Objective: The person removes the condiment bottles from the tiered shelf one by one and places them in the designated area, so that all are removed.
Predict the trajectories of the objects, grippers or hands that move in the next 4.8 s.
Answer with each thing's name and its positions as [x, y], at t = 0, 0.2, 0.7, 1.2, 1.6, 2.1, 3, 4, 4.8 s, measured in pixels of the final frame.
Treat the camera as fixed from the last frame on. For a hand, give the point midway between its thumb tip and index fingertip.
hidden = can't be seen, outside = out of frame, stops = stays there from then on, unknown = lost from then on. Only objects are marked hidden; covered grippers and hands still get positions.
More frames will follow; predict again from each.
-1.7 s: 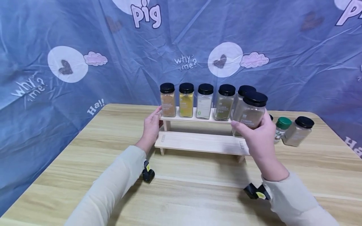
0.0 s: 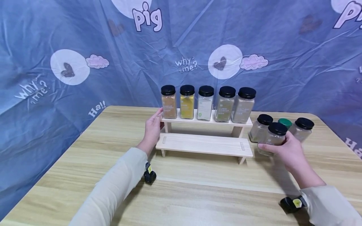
black-lidded jar of brown spice: [271, 139] [270, 141] [267, 143] stops
black-lidded jar of gray-beige spice: [244, 105] [244, 105] [244, 105] [244, 105] [244, 105] [244, 105] [244, 106] [245, 107] [253, 105]
right hand: [269, 140] [268, 142] [266, 143] [265, 145] [278, 132] [271, 113] [245, 109] [246, 109] [254, 108]

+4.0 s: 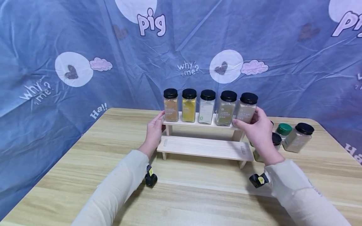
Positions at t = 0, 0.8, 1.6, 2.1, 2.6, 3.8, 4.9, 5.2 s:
black-lidded jar of gray-beige spice: [245, 110] [254, 109] [277, 113] [298, 122] [309, 130] [296, 142] [290, 149] [289, 150]
right hand: [247, 113] [255, 112] [277, 114] [298, 123] [309, 133] [299, 149] [291, 154] [290, 155]

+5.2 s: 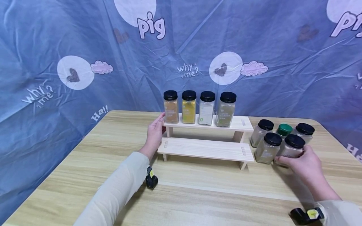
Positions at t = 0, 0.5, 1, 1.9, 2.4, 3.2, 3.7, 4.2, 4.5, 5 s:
black-lidded jar of olive-brown cumin powder: [226, 109] [226, 109] [226, 109] [226, 109] [226, 109] [226, 109] [226, 110] [229, 108] [235, 107] [250, 107]
right hand: [291, 155] [290, 156] [301, 138] [263, 107] [241, 107] [228, 109] [228, 109] [231, 107] [237, 105] [251, 105]

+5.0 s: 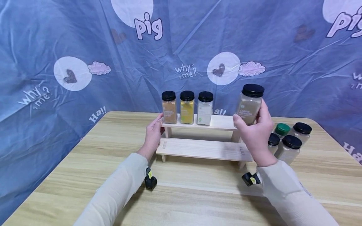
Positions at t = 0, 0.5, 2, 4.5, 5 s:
black-lidded jar of olive-brown cumin powder: [248, 107] [273, 112] [330, 126] hidden [306, 151]
right hand: [249, 105] [272, 109] [331, 124] unknown

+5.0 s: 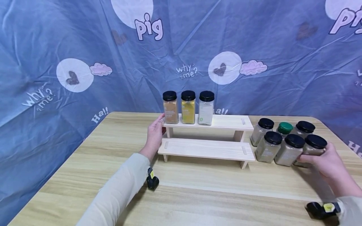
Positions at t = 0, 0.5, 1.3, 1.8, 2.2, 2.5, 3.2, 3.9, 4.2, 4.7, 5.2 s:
black-lidded jar of white seasoning: [206, 108] [206, 108] [206, 108] [206, 108] [206, 108] [206, 108] [206, 108] [206, 109] [206, 109] [212, 108] [221, 110]
right hand: [307, 154] [318, 138] [285, 107] [245, 107] [225, 108] [216, 106] [207, 104] [206, 105] [207, 105] [212, 104] [221, 106]

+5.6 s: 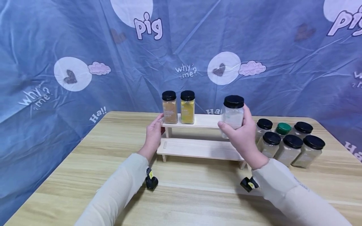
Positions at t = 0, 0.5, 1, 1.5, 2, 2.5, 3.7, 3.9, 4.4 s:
black-lidded jar of white seasoning: [232, 117] [248, 128] [261, 137] [270, 145] [270, 151] [275, 158] [275, 164] stops
right hand: [232, 112] [247, 123] [260, 133] [270, 144] [270, 151] [275, 157] [274, 164] stops

